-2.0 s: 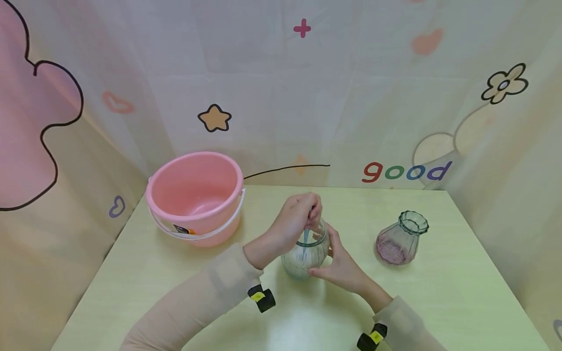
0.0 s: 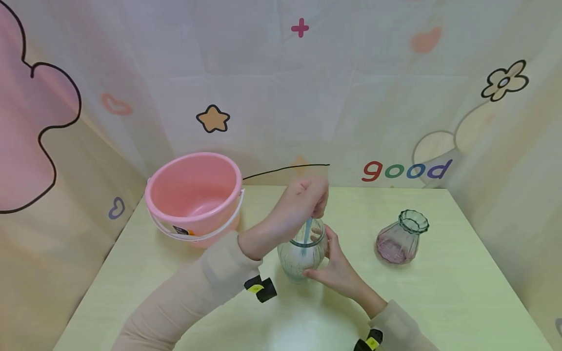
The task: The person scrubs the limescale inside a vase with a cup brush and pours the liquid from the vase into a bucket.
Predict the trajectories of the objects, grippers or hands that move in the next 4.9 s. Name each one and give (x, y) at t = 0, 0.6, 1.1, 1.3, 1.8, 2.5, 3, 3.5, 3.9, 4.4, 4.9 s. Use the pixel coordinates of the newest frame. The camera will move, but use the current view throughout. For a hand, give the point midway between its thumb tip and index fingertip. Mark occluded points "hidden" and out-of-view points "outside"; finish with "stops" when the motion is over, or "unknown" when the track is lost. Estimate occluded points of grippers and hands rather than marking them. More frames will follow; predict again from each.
cup brush with blue handle and white sponge: (307, 231) (306, 240) (306, 242) (306, 242) (307, 236) (302, 233) (302, 239) (303, 240) (302, 234) stops
left hand: (317, 196) (316, 211) (317, 213) (317, 213) (318, 206) (311, 201) (311, 213) (314, 210) (316, 200) (314, 194) (315, 199)

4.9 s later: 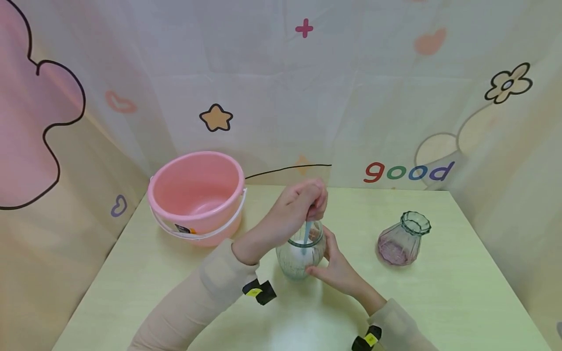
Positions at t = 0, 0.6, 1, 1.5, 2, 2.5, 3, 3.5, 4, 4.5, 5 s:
left hand: (318, 199) (315, 206) (316, 210) (316, 210) (314, 207) (311, 198) (308, 202) (309, 208) (311, 210) (316, 207) (313, 191)

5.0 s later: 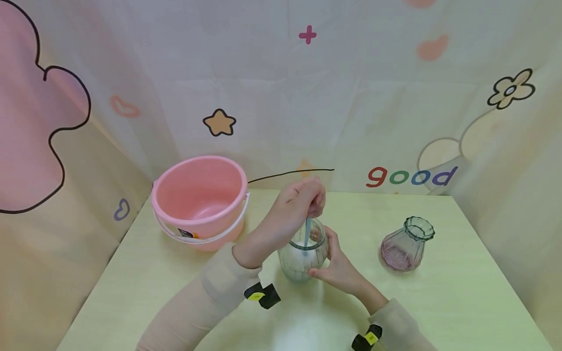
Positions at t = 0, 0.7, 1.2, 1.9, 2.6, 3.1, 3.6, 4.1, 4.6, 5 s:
left hand: (317, 196) (321, 191) (321, 199) (317, 205) (320, 204) (316, 192) (314, 195) (312, 203) (316, 208) (321, 201)

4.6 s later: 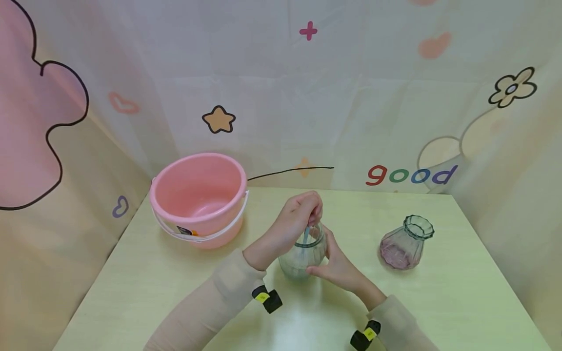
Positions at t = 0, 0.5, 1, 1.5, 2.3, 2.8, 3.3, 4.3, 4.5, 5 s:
cup brush with blue handle and white sponge: (306, 238) (308, 233) (312, 222) (311, 215) (311, 225) (308, 234) (308, 240) (308, 240) (309, 239) (309, 233)
left hand: (315, 206) (320, 199) (324, 187) (322, 180) (323, 192) (319, 202) (321, 208) (319, 208) (320, 206) (321, 200)

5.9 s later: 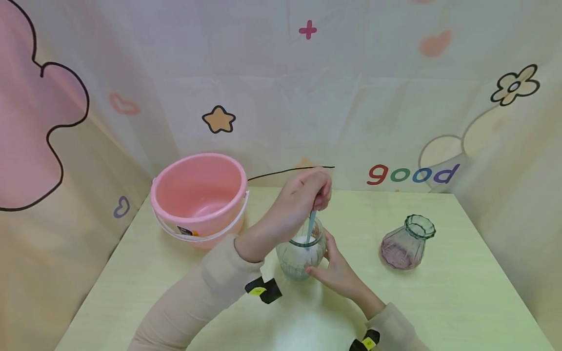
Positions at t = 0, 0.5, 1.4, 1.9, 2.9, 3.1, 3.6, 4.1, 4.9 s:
cup brush with blue handle and white sponge: (312, 221) (310, 232) (307, 239) (308, 236) (309, 223) (310, 230) (307, 236) (309, 233) (313, 228)
left hand: (323, 188) (320, 199) (316, 207) (318, 203) (316, 189) (319, 197) (316, 203) unknown

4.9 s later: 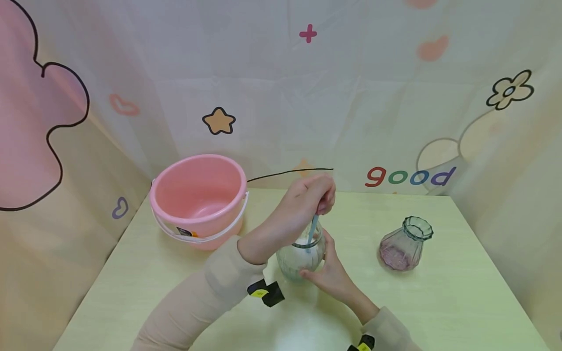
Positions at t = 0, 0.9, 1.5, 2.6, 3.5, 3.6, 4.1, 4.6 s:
cup brush with blue handle and white sponge: (313, 228) (307, 235) (306, 240) (310, 227) (305, 240) (304, 240) (306, 235) (310, 227)
left hand: (326, 194) (317, 203) (318, 208) (324, 194) (315, 208) (315, 208) (316, 203) (321, 193)

